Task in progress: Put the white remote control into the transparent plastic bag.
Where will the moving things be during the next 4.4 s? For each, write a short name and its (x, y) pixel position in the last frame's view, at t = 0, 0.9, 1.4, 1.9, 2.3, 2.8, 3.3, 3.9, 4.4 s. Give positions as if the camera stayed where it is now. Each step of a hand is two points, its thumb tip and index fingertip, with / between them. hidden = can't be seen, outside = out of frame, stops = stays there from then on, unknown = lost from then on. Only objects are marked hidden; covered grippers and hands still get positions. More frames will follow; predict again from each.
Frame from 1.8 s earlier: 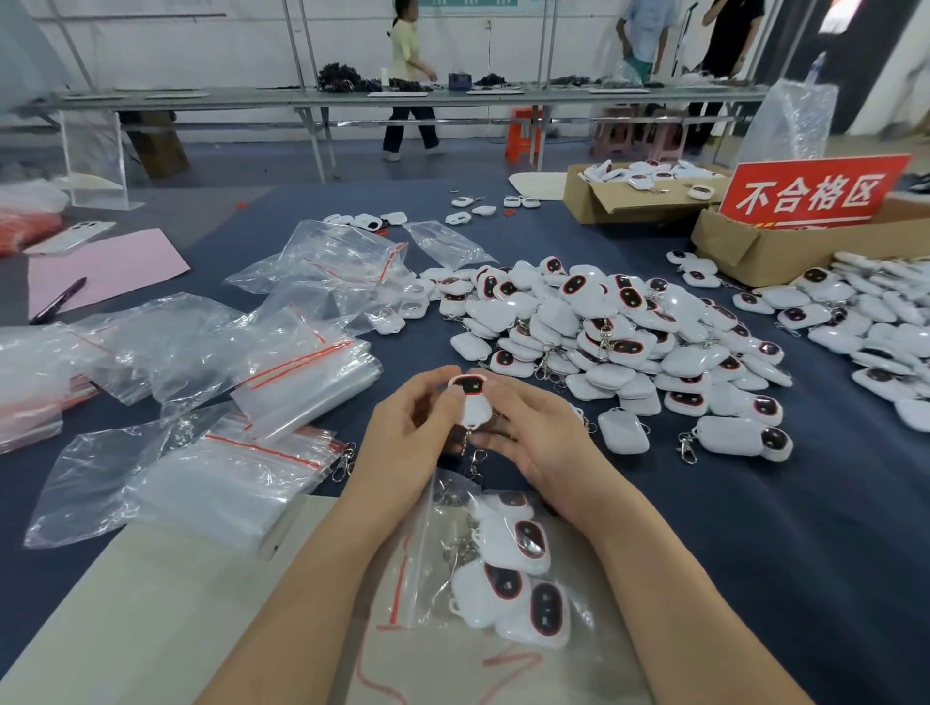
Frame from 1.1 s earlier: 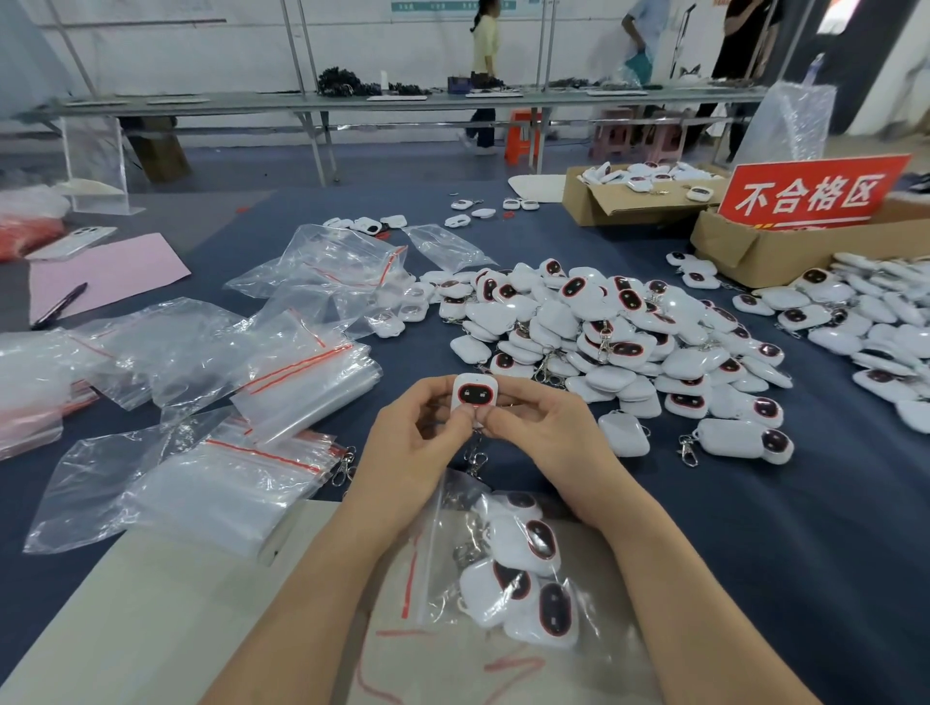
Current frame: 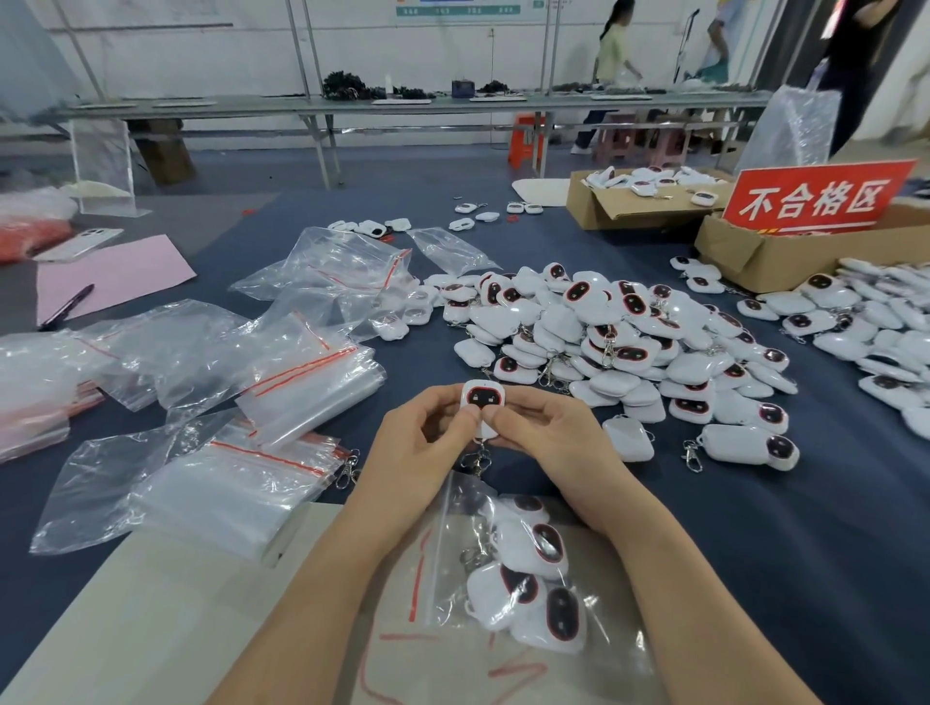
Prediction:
left hand: (473, 407)/(487, 388) (468, 402)/(480, 395) (475, 409)/(485, 392) (471, 408)/(482, 387) (473, 412)/(481, 394) (474, 415)/(485, 397) (473, 412)/(488, 396) (474, 411)/(487, 392) (485, 418)/(500, 402)
right hand: (484, 408)/(472, 390) (486, 411)/(468, 389) (490, 403)/(473, 385) (490, 397)/(482, 373) (484, 411)/(483, 405) (484, 421)/(485, 416) (485, 420)/(486, 417) (487, 411)/(483, 406) (517, 428)/(499, 417)

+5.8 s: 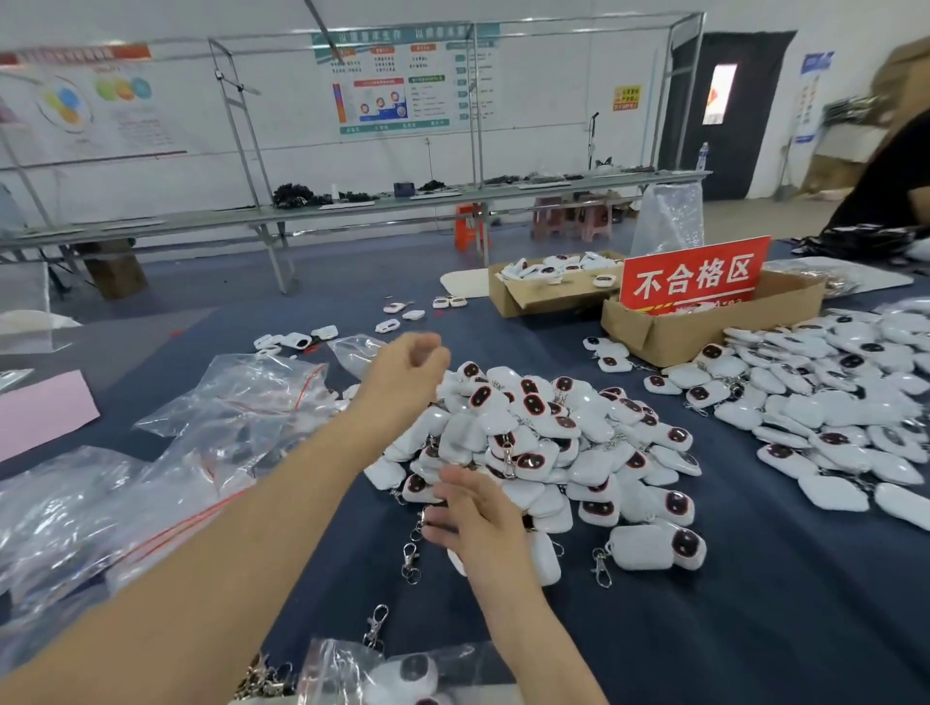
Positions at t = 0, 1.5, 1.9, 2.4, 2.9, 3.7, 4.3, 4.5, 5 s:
white remote control key fob: hidden (400, 513) (386, 522) (379, 527) (381, 526) (380, 522) (379, 522) (375, 514) (372, 517)
left hand: (442, 352)/(440, 341) (399, 535)/(394, 484) (372, 516)/(389, 514) (371, 518)/(390, 517) (373, 517)/(389, 516) (386, 534)/(391, 512) (384, 536)/(388, 514) (377, 528)/(379, 501) (368, 529)/(373, 503)
right hand: (449, 493)/(433, 476) (408, 503)/(400, 485) (391, 515)/(390, 491) (382, 526)/(376, 495) (389, 520)/(380, 497) (387, 519)/(383, 486) (382, 521)/(380, 486) (386, 527)/(379, 489) (383, 528)/(374, 494)

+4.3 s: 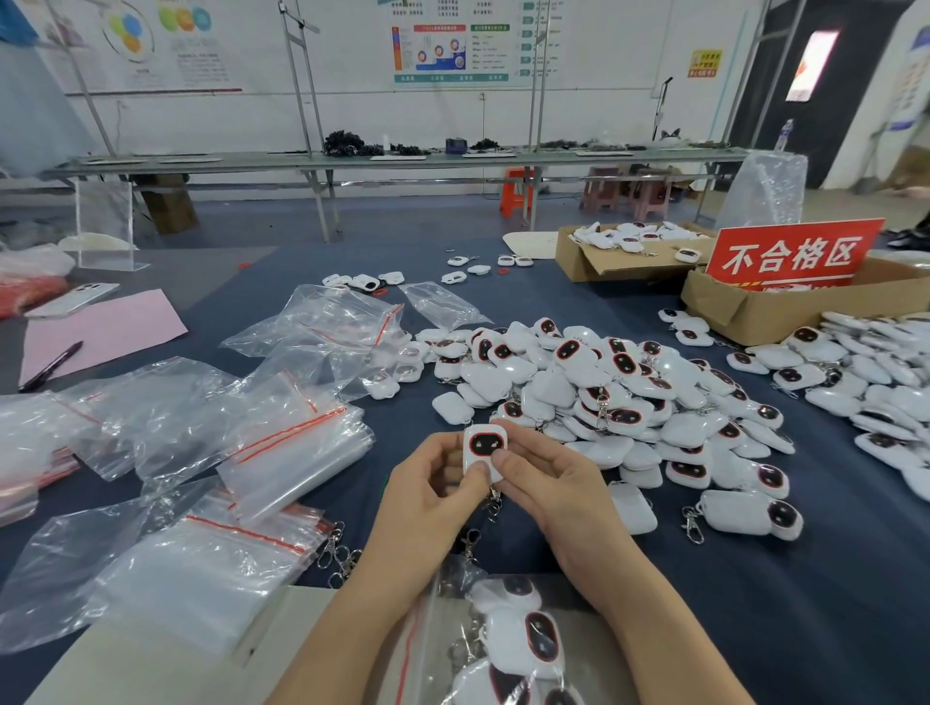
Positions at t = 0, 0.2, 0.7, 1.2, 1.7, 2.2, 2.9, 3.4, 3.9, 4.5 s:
white remote control key fob: (484, 451) (480, 443) (477, 446) (461, 457) (463, 453) (481, 451) (472, 448) (478, 453) (474, 453) (458, 450)
left hand: (487, 465)/(493, 444) (480, 456)/(489, 430) (471, 456)/(484, 431) (471, 466)/(476, 449) (471, 468)/(478, 449) (473, 445)/(487, 440) (444, 445)/(477, 438) (478, 454)/(481, 452) (477, 455)/(485, 439) (454, 473)/(459, 424)
right hand: (487, 450)/(487, 417) (487, 457)/(484, 421) (484, 458)/(480, 425) (480, 467)/(470, 440) (478, 462)/(470, 434) (491, 456)/(484, 441) (483, 457)/(487, 439) (480, 460)/(490, 436) (476, 468)/(491, 456) (472, 468)/(478, 430)

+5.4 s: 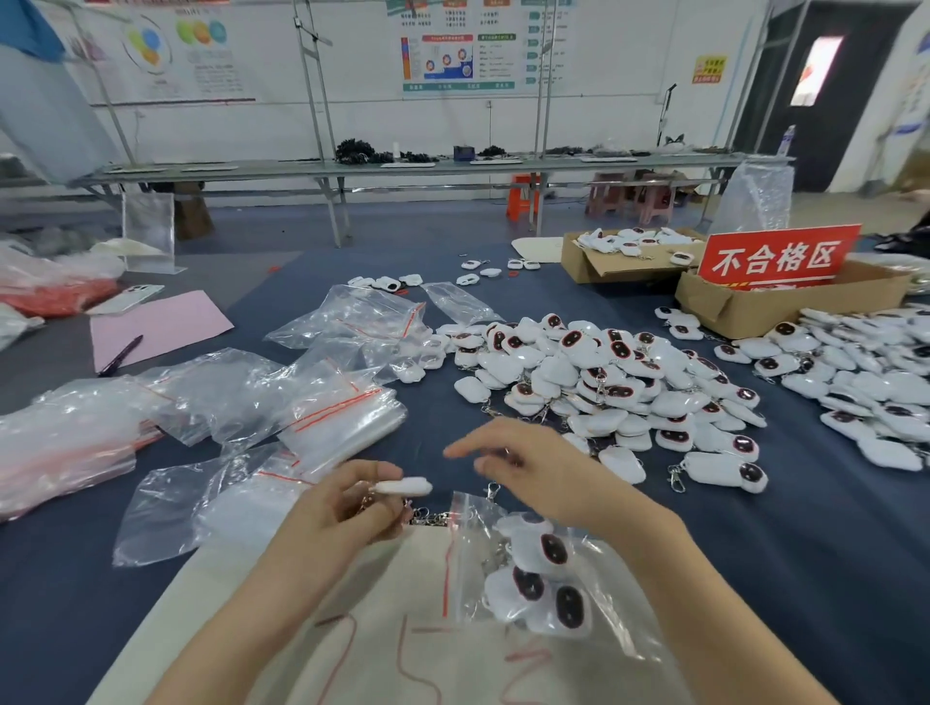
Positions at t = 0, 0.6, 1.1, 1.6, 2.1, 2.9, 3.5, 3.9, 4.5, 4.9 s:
white remote control key fob: (403, 487) (430, 546) (422, 550) (413, 572) (418, 570) (447, 564) (461, 567) (461, 569) (490, 584) (510, 586)
transparent zip bag of remotes: (541, 573) (548, 581) (523, 573) (524, 579) (524, 589) (525, 585) (528, 591) (534, 597) (545, 603) (548, 603)
left hand: (396, 506)/(401, 482) (415, 555)/(424, 551) (401, 565)/(420, 559) (390, 589)/(419, 576) (405, 580)/(427, 578) (433, 552)/(435, 566) (437, 565)/(440, 560) (437, 566)/(442, 560) (461, 568)/(467, 597) (442, 557)/(454, 568)
right hand: (477, 459)/(442, 451) (482, 505)/(454, 522) (495, 484)/(457, 487) (479, 492)/(454, 494) (470, 509)/(420, 528) (492, 483)/(470, 490) (511, 540)/(484, 505) (509, 502)/(490, 497) (459, 523)/(432, 505) (481, 456)/(459, 451)

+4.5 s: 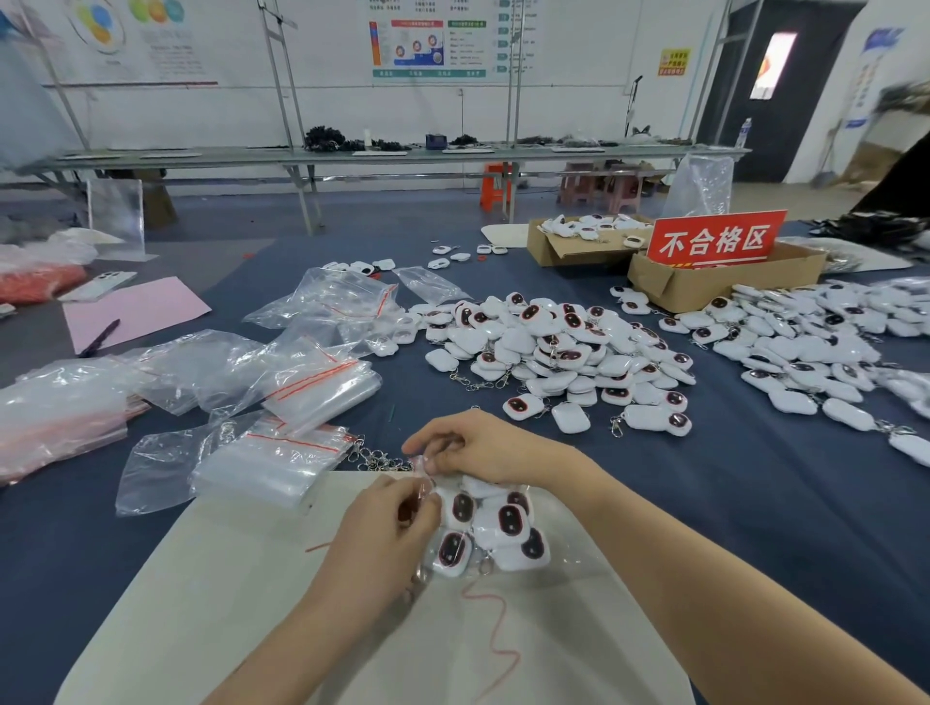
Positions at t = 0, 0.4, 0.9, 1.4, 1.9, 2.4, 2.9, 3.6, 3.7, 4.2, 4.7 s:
white remote control key fob: hidden hidden hidden (491, 362) (477, 355) (464, 382) (456, 391) (466, 387) (465, 386) stops
left hand: (430, 497)/(435, 518) (414, 488)/(424, 495) (388, 428)/(394, 446) (484, 373)/(468, 356) (478, 352)/(480, 340) (462, 389)/(467, 379) (446, 392)/(457, 387) (460, 388)/(465, 373) (459, 388)/(466, 374) (465, 394)/(473, 372) (463, 385)/(472, 366)
right hand: (428, 464)/(405, 450) (446, 406)/(427, 402) (494, 394)/(487, 370) (528, 388)/(511, 368) (512, 368)/(509, 350) (474, 385)/(462, 377) (460, 394)/(454, 381) (470, 384)/(466, 372) (469, 385)/(462, 375) (469, 382)/(463, 374) (470, 383)/(470, 367)

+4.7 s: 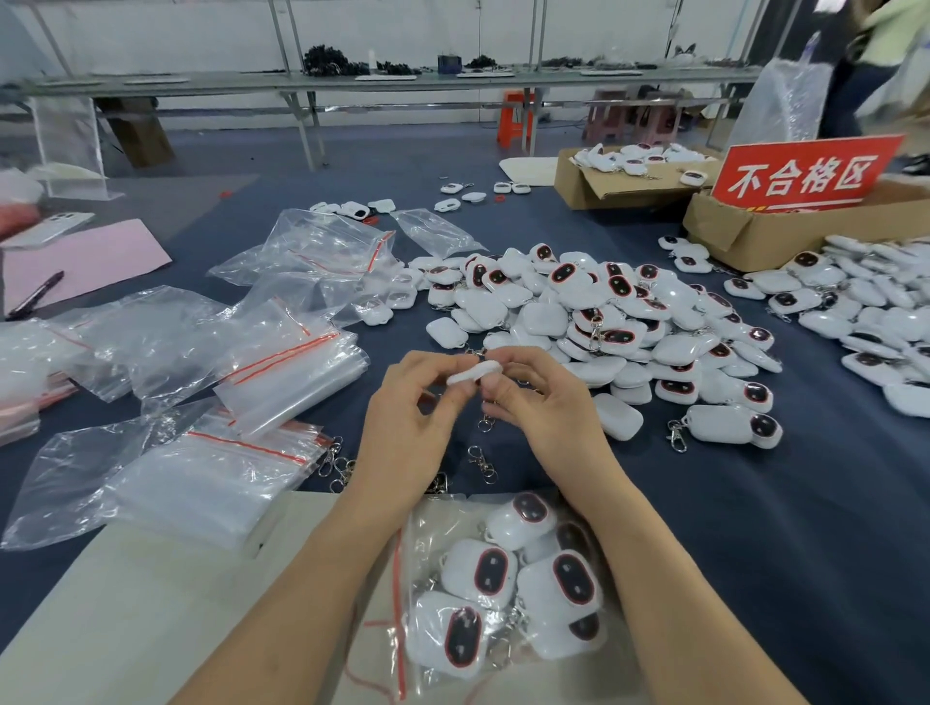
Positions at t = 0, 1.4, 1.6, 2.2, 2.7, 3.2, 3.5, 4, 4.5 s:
white remote control key fob: (478, 573) (478, 573) (478, 573) (478, 573) (478, 573) (478, 573) (478, 573) (474, 576) (479, 596)
white remote control key fob: (474, 374) (477, 371) (473, 374) (471, 373) (473, 377) (420, 368) (352, 402) (334, 536) (437, 579)
transparent zip bag of remotes: (504, 593) (504, 593) (504, 593) (504, 593) (504, 593) (504, 593) (504, 593) (510, 582) (514, 576)
left hand: (472, 379)/(486, 356) (479, 377)/(486, 357) (467, 380)/(478, 366) (454, 390)/(450, 333) (459, 393)/(469, 369) (400, 365)/(409, 340) (324, 399)/(323, 374) (348, 563)/(357, 523) (403, 582)/(429, 549)
right hand: (482, 375)/(484, 355) (488, 372)/(484, 352) (486, 378)/(480, 362) (483, 386)/(489, 351) (489, 387)/(487, 374) (509, 378)/(500, 366) (474, 392)/(446, 380) (423, 506)/(406, 531) (428, 491)/(399, 523)

